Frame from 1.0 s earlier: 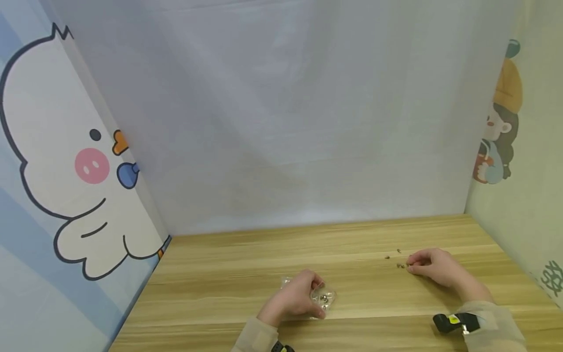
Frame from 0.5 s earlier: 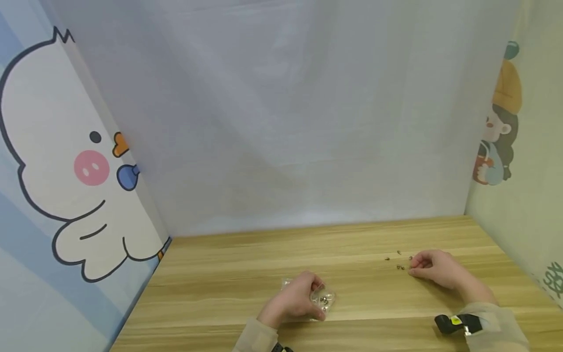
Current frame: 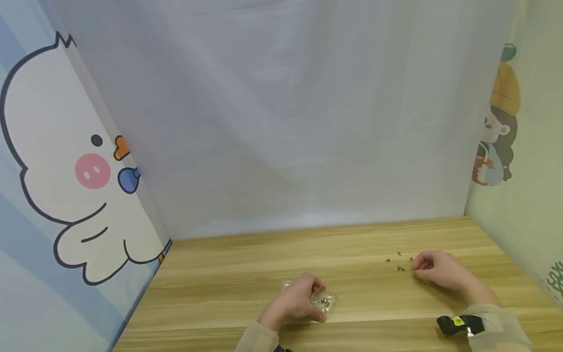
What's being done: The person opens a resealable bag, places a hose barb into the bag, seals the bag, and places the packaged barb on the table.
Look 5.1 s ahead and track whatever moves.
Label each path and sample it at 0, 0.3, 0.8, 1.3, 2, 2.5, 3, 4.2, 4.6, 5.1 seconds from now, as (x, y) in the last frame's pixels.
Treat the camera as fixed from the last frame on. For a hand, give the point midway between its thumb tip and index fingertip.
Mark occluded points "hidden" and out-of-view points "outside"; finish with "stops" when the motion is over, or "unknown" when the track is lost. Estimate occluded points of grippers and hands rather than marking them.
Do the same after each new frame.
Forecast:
tiny metal hose barb: (413, 270) (413, 271) (406, 269) (380, 271) (350, 286) (330, 296) (324, 299) hidden hidden hidden
right hand: (402, 266) (402, 267) (394, 264) (372, 268) (344, 281) (326, 291) (319, 294) (324, 290) (339, 276) (363, 258)

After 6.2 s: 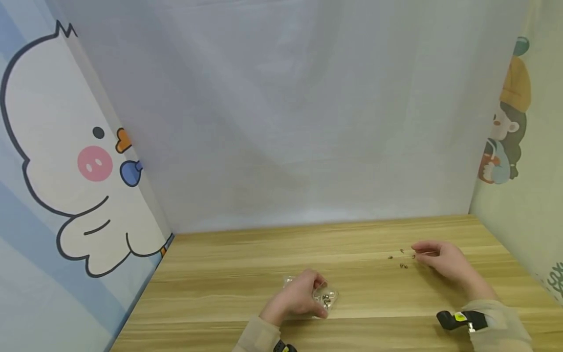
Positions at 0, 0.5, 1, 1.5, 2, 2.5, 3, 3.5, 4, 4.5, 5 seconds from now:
tiny metal hose barb: (413, 256) (413, 256) (413, 257) (414, 258) (415, 258) (415, 260) (415, 260) (416, 259) (408, 253) (384, 256) (353, 275)
right hand: (402, 248) (401, 252) (402, 253) (403, 254) (404, 255) (403, 256) (404, 256) (404, 253) (396, 250) (374, 253) (345, 270)

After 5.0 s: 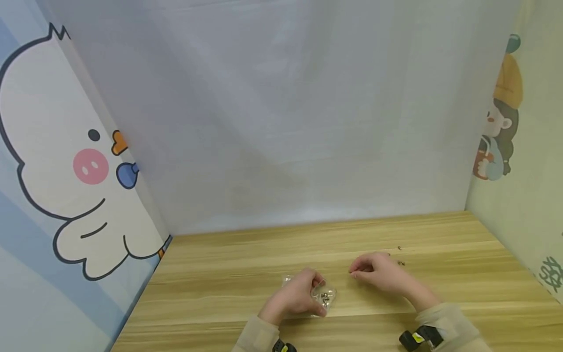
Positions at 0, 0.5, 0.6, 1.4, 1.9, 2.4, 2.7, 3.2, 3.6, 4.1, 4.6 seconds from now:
tiny metal hose barb: (350, 273) (332, 287) (329, 287) (326, 286) (327, 285) hidden hidden hidden hidden hidden hidden
right hand: (343, 268) (326, 282) (324, 283) (319, 281) (320, 280) (321, 280) (325, 277) (341, 267) (360, 259) (381, 251) (392, 256)

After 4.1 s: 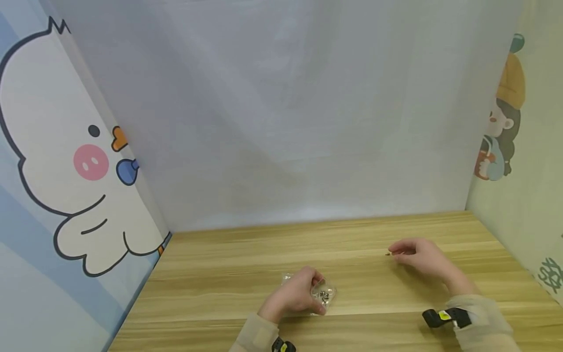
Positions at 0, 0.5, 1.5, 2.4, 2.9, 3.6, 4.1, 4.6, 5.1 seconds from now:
tiny metal hose barb: (403, 263) (403, 263) (402, 263) (402, 262) (403, 260) (381, 262) (347, 281) (334, 288) (328, 286)
right hand: (381, 250) (392, 255) (392, 257) (392, 256) (392, 256) (371, 258) (341, 275) (329, 283) (322, 281)

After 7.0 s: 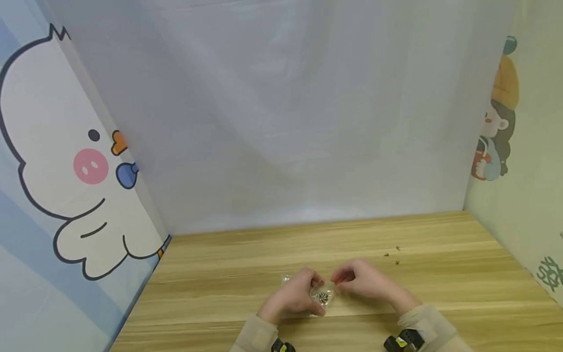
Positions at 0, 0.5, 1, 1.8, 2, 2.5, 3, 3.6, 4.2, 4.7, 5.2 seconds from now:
tiny metal hose barb: (397, 263) (397, 263) (397, 263) (397, 263) (397, 263) (397, 263) (396, 263) (396, 264) (395, 264) (381, 266) (363, 272)
right hand: (328, 280) (338, 272) (353, 262) (385, 256) (386, 256) (386, 257) (386, 258) (386, 258) (385, 258) (373, 261) (355, 268)

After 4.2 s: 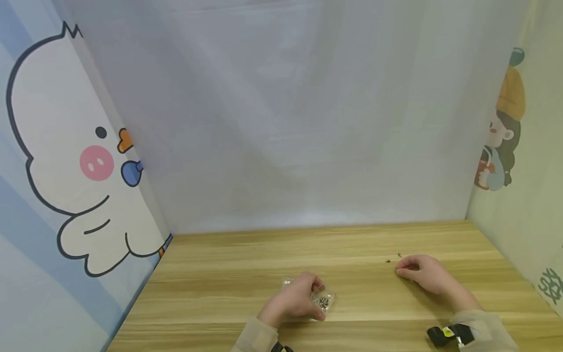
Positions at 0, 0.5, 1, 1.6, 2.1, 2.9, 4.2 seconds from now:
tiny metal hose barb: (397, 270) (383, 271) (365, 277) (347, 288) (332, 293) (325, 290) hidden
right hand: (386, 264) (374, 266) (357, 273) (340, 283) (327, 288) (320, 286) (325, 284)

